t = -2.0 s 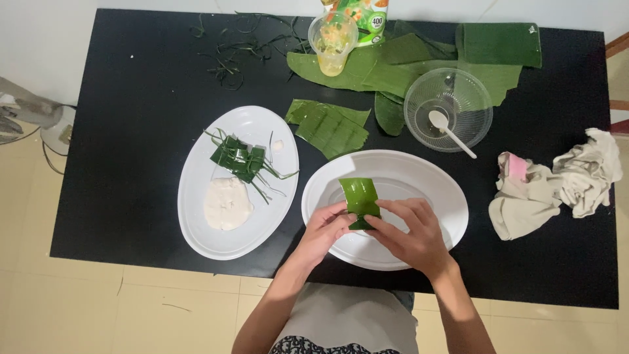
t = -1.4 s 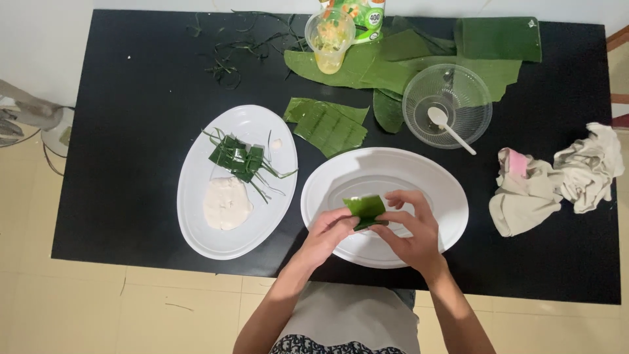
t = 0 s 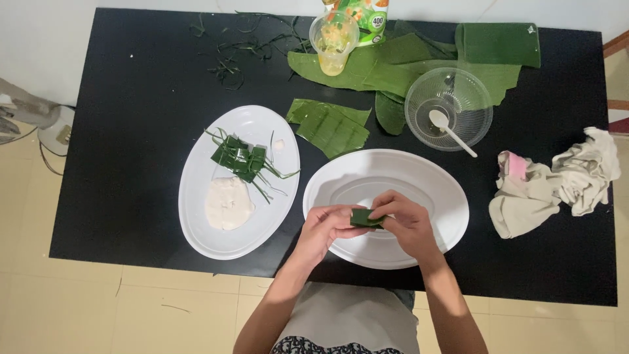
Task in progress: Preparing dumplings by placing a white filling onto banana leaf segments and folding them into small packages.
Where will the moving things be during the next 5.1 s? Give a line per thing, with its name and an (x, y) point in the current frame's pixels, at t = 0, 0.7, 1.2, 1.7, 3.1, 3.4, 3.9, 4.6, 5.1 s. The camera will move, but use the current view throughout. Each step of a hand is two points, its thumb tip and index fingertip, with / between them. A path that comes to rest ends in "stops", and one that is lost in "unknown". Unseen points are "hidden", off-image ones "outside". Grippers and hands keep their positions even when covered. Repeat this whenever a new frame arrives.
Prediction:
small banana leaf dumpling packet: (366, 218) (362, 212) (350, 202) (340, 204) (263, 191) (255, 186) (219, 176) (220, 191) (247, 190)
thin banana leaf tie strip: hidden hidden hidden hidden hidden hidden hidden (212, 29) (216, 72)
left hand: (351, 210)/(365, 208) (362, 222)/(356, 201) (349, 204)/(344, 196) (359, 205)/(357, 203) (260, 188)/(270, 191) (251, 185)/(263, 184) (217, 178)/(219, 183) (217, 191)/(222, 192) (247, 192)/(248, 195)
right hand: (379, 215)/(371, 216) (369, 219)/(374, 209) (353, 211)/(355, 208) (346, 213)/(350, 210) (262, 99)/(265, 96) (240, 61)/(238, 58) (214, 25)/(219, 32) (216, 18)/(214, 26) (219, 63)/(219, 77)

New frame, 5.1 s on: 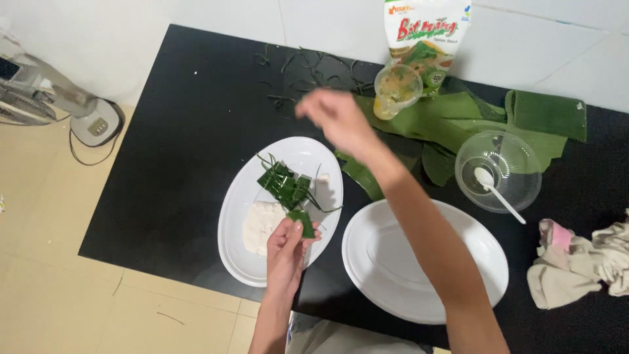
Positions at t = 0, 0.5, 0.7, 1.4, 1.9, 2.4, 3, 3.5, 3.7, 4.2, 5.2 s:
small banana leaf dumpling packet: (302, 222) (388, 224) (403, 228) (404, 231) (408, 237) (423, 245) (417, 247) (424, 249) (432, 253) (447, 261) (404, 228)
thin banana leaf tie strip: (300, 110) (387, 215) (409, 228) (422, 242) (426, 250) (420, 242) (428, 254) (431, 253) (434, 251) (437, 260) (412, 245)
left hand: (302, 224)/(302, 228) (388, 225)/(385, 212) (402, 226)/(404, 230) (405, 229)/(400, 225) (405, 235)/(401, 228) (410, 247)/(418, 242) (406, 246)/(412, 236) (410, 248)/(418, 243) (419, 255)/(424, 254) (433, 260)/(442, 274) (387, 219)/(393, 225)
right hand: (306, 103)/(299, 114) (396, 222)/(390, 226) (412, 231)/(402, 231) (452, 262)/(453, 262) (460, 269)/(464, 274) (428, 252)/(425, 249) (441, 259)/(440, 259) (441, 257)/(444, 263) (446, 254)/(446, 259) (443, 269)/(440, 270) (426, 262)/(426, 261)

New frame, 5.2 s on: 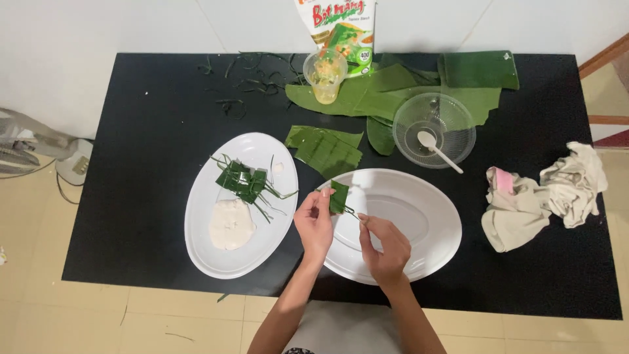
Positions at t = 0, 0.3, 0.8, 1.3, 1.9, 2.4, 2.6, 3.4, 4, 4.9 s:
small banana leaf dumpling packet: (338, 197) (335, 201) (332, 209) (328, 212) (325, 214) (331, 224) (331, 224) (328, 214) (251, 227) (236, 176)
thin banana leaf tie strip: (348, 210) (345, 213) (339, 220) (336, 224) (336, 232) (339, 234) (341, 234) (336, 219) (252, 229) (235, 180)
left hand: (326, 192)/(334, 198) (318, 190)/(329, 201) (301, 195)/(317, 206) (302, 195)/(313, 208) (304, 194)/(317, 208) (309, 198)/(319, 208) (306, 199)/(316, 207) (293, 192)/(307, 203) (218, 213)/(218, 215) (211, 150)/(207, 156)
right hand: (358, 223)/(357, 221) (364, 224)/(363, 223) (368, 232)/(367, 230) (366, 239)/(362, 237) (352, 242)/(354, 244) (350, 231)/(349, 233) (354, 229)/(351, 231) (369, 235)/(362, 233) (285, 238)/(288, 241) (258, 195)/(260, 196)

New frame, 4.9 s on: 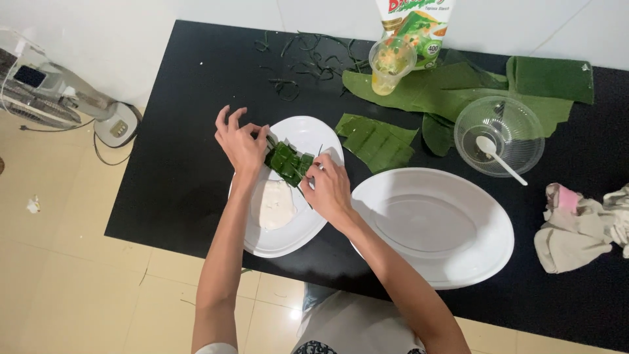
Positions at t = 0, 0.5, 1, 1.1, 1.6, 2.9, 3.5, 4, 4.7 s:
rectangular banana leaf piece: (379, 145) (379, 145) (379, 145) (379, 145) (379, 145) (420, 220) (424, 225) (434, 197) (410, 227)
left hand: (265, 128)/(260, 133) (265, 129)/(260, 133) (227, 121)/(230, 116) (228, 128)/(236, 131) (365, 148)/(356, 133) (439, 225)/(437, 211) (411, 184)/(417, 183) (441, 219)/(443, 190) (429, 223)/(419, 233)
right hand: (308, 179)/(310, 180) (308, 179)/(310, 181) (319, 196)/(331, 178) (329, 203)/(343, 182) (369, 223)/(380, 213) (443, 216)/(450, 203) (445, 213)/(447, 211) (452, 205)/(445, 197) (431, 215)/(434, 219)

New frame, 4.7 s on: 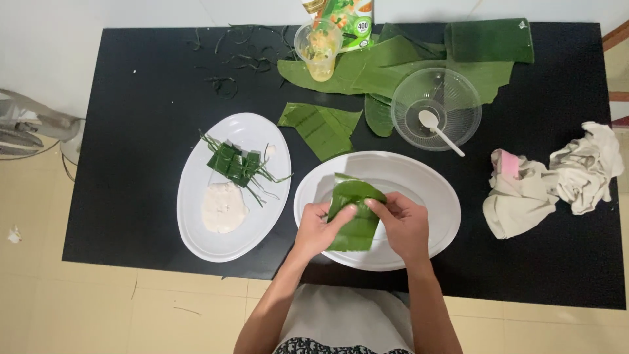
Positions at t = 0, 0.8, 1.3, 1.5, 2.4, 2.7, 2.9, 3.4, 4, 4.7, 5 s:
rectangular banana leaf piece: (354, 213) (346, 214) (359, 216) (370, 207) (375, 200) (374, 200) (371, 202) (375, 201) (378, 195) stops
white plastic spoon: (439, 132) (439, 132) (439, 132) (439, 132) (439, 132) (439, 132) (439, 132) (441, 130) (458, 130) (451, 142) (458, 147)
left hand: (361, 210)/(353, 221) (331, 188)/(332, 192) (324, 189)/(331, 195) (351, 216)/(345, 188) (352, 235)/(350, 203) (352, 232)/(348, 202) (353, 232)/(348, 201) (363, 235)/(350, 203) (368, 228)/(354, 196) (362, 226)/(356, 210) (362, 224)/(357, 207)
right hand: (367, 201)/(372, 204) (364, 214)/(363, 218) (373, 208)/(374, 210) (377, 197)/(386, 184) (333, 235)/(346, 199) (340, 219)/(352, 188) (352, 217)/(373, 188) (451, 154)/(456, 142) (473, 146)/(472, 141) (469, 166)/(467, 161) (476, 170)/(476, 166)

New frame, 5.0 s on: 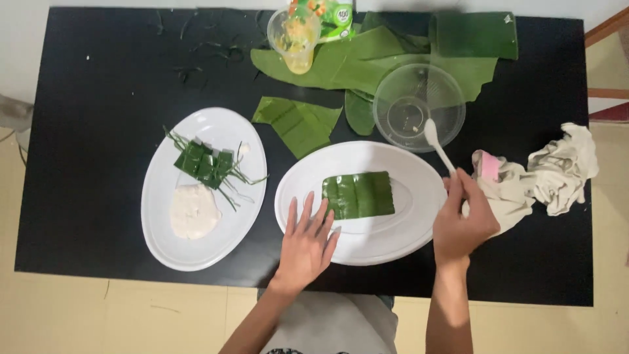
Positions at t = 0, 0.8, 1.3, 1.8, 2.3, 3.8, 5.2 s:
white plastic spoon: (439, 148) (366, 211) (367, 217) (360, 207) (351, 211) (376, 194) (349, 226)
left hand: (340, 230)/(335, 212) (340, 231)/(335, 209) (340, 230)/(333, 211) (337, 230)/(330, 216) (336, 233)/(328, 222) (331, 235)/(325, 228) (331, 235)/(325, 226)
right hand: (457, 176)/(457, 172) (388, 239)/(388, 233) (375, 249)/(373, 242) (386, 231)/(379, 224) (370, 241)/(370, 227) (389, 226)/(388, 219) (381, 250)/(377, 236)

